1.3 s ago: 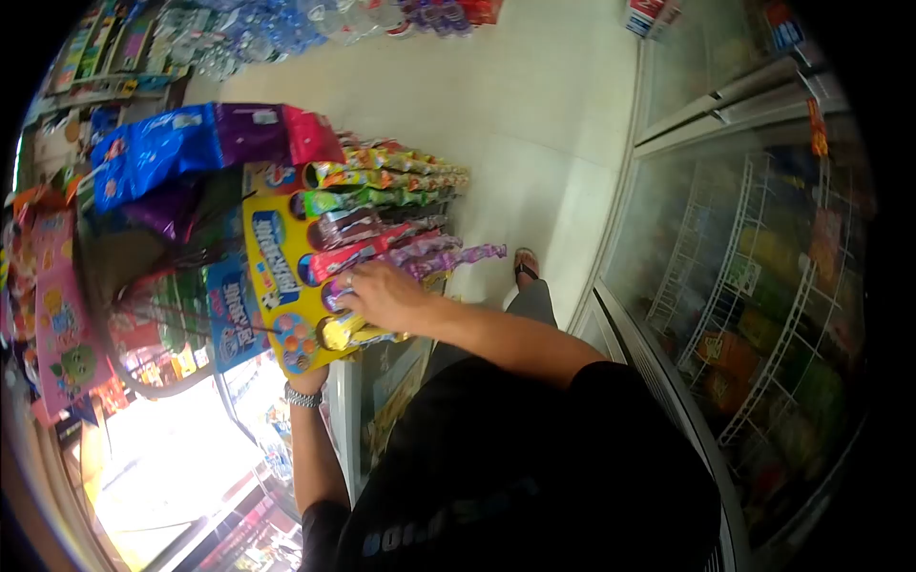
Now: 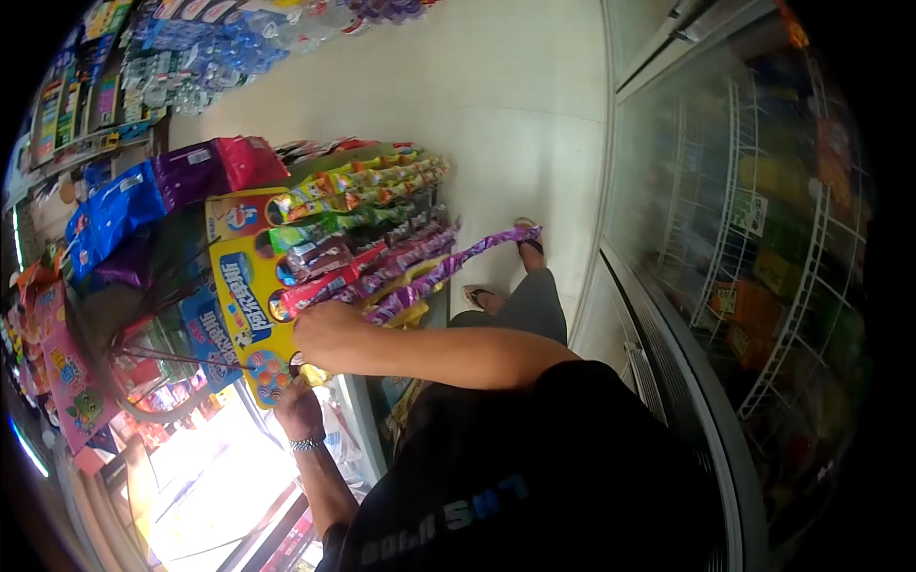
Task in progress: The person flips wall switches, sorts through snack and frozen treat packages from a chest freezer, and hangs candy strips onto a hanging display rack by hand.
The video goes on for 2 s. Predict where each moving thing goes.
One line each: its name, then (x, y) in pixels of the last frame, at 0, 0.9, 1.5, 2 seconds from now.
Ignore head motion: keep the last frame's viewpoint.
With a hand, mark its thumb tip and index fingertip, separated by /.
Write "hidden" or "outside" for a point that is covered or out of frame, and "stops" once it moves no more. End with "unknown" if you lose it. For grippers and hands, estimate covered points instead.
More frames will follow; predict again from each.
purple candy strip: (426, 282) (358, 313) (325, 328) (374, 292)
right hand: (312, 346)/(313, 343) (381, 314)/(361, 295) (342, 336)/(328, 317) (306, 334)/(294, 308)

